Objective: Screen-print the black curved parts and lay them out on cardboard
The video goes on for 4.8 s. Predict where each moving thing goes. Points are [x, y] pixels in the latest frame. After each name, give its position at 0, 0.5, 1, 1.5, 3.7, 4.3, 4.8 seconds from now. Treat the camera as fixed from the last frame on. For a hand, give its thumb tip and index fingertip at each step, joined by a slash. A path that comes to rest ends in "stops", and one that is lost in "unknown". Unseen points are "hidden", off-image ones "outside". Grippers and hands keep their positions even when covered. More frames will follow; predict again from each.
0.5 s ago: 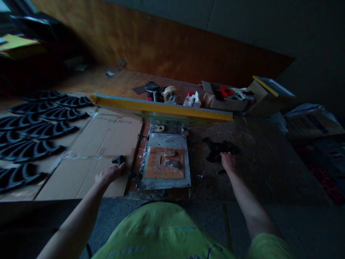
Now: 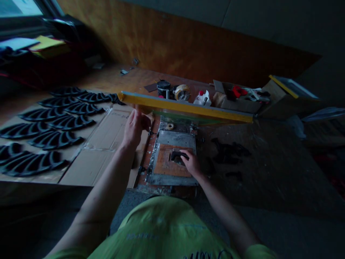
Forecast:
hinged aluminium printing screen with green mesh: [182, 113] [175, 158] stops
small ink-covered squeegee: hidden [178, 134] [177, 164] [174, 147] [178, 130] [174, 157] [174, 161]
black curved part: [177, 156] hidden hidden hidden [123, 159] stops
left hand: [139, 109]/[148, 117] [150, 152]/[152, 147] [154, 157]/[152, 152] [154, 155]/[152, 150] [146, 146]/[150, 144] [153, 158]/[152, 154] [153, 158]/[153, 154]
right hand: [183, 156]/[179, 152] [202, 143]/[199, 138] [181, 162]/[177, 163] [176, 154]/[172, 148] unknown

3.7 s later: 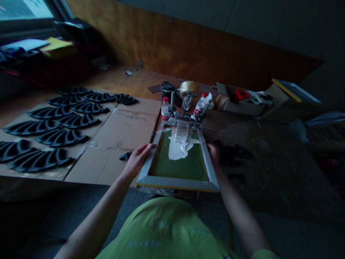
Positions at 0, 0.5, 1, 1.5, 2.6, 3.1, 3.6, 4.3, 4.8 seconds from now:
hinged aluminium printing screen with green mesh: [180, 155] [177, 157] [178, 157] [188, 130] [190, 114] [190, 114] [181, 152] [177, 156] [177, 156]
small ink-covered squeegee: [182, 131] [178, 157] [178, 161] [184, 115] [184, 115] [184, 115] [184, 115] [181, 162] [176, 143]
black curved part: hidden hidden hidden [180, 157] hidden [116, 160] stops
black curved part: hidden hidden hidden hidden [225, 162] [179, 157] hidden hidden hidden
left hand: [151, 145]/[155, 144] [157, 158]/[155, 154] [157, 158]/[156, 154] [144, 118]/[155, 120] unknown

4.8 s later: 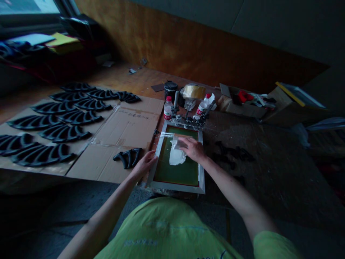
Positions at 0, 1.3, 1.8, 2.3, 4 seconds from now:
hinged aluminium printing screen with green mesh: [179, 155] [201, 116] [201, 116] [182, 153] [194, 113]
small ink-covered squeegee: [180, 143] hidden hidden [190, 111] [190, 111]
black curved part: hidden [216, 167] [179, 156] hidden [181, 156]
right hand: [181, 150]/[179, 142] [219, 169]/[218, 164] [184, 158]/[179, 155] [209, 143]/[206, 139] [189, 153]/[192, 153]

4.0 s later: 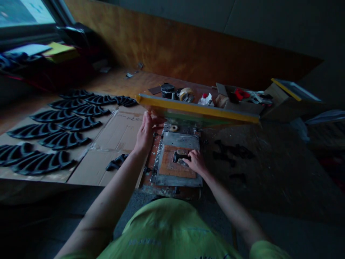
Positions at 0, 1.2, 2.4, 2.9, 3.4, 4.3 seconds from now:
hinged aluminium printing screen with green mesh: [191, 114] [196, 122] [196, 122] [196, 122] [196, 122] [181, 155]
black curved part: [139, 157] [139, 157] [134, 120] [130, 113] [128, 112] [132, 114]
black curved part: [130, 159] [130, 159] [123, 113] [122, 108] [121, 108] [127, 113]
black curved part: [122, 159] [122, 159] [113, 107] [116, 104] [117, 106] [123, 112]
black curved part: [114, 164] [114, 164] [110, 106] [112, 102] [112, 106] [119, 112]
black curved part: [181, 157] [109, 170] [113, 111] [111, 106] [108, 108] [114, 113]
black curved part: hidden [219, 156] hidden hidden [174, 153] hidden
left hand: [145, 115]/[157, 115] [115, 166]/[111, 173] [129, 127]/[129, 120] [126, 118]/[125, 113] [127, 117]/[123, 110] [155, 148]/[157, 147]
right hand: [189, 154]/[192, 153] [225, 158]/[223, 155] unknown

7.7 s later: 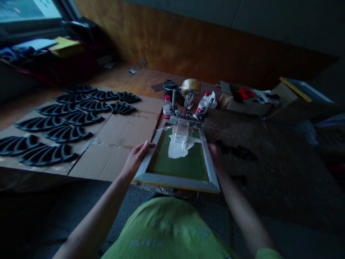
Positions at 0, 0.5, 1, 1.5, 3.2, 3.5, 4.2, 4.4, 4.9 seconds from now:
hinged aluminium printing screen with green mesh: [180, 153] [177, 154] [177, 155] [183, 145] [190, 114] [178, 154] [177, 156] [177, 156] [179, 154]
small ink-covered squeegee: [182, 129] [178, 151] [177, 164] [181, 125] [181, 125] [181, 125] [182, 157] [177, 158] [183, 108]
left hand: [150, 143]/[155, 144] [157, 156]/[156, 152] [158, 156]/[157, 153] [144, 130]/[154, 133] [146, 107]/[157, 111] [153, 144]/[156, 145] [158, 154]/[157, 149] [158, 154]/[157, 150] [152, 142]/[156, 142]
right hand: [203, 143]/[201, 143] [180, 154]/[180, 154] [181, 162]/[177, 161] [205, 126]/[205, 124] [183, 160]/[177, 155] [205, 144]/[201, 141] [184, 159]/[182, 161] [181, 159]/[177, 159] [197, 127]/[198, 119]

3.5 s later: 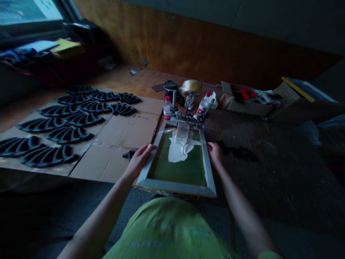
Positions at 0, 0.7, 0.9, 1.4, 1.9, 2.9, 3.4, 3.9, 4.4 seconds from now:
hinged aluminium printing screen with green mesh: [178, 156] [178, 157] [178, 157] [179, 155] [188, 115] [180, 122] [192, 113] stops
small ink-covered squeegee: [182, 132] [183, 159] [177, 160] [184, 108] [184, 108] [184, 108] [184, 108] hidden hidden
black curved part: hidden hidden hidden hidden [180, 156] [139, 159] [119, 160] [122, 159] [124, 157]
black curved part: hidden hidden hidden hidden hidden [224, 148] [218, 152] [224, 159] [190, 156]
left hand: [153, 146]/[156, 147] [158, 156]/[157, 151] [158, 155]/[157, 151] [152, 144]/[156, 143] [165, 140]/[170, 142] unknown
right hand: [206, 145]/[201, 142] [185, 161]/[182, 163] [181, 160]/[178, 160] [197, 129]/[199, 121] [184, 157]/[187, 158] [237, 143]/[241, 145] [218, 151]/[221, 150] [219, 162]/[217, 161] [193, 157]/[192, 153]

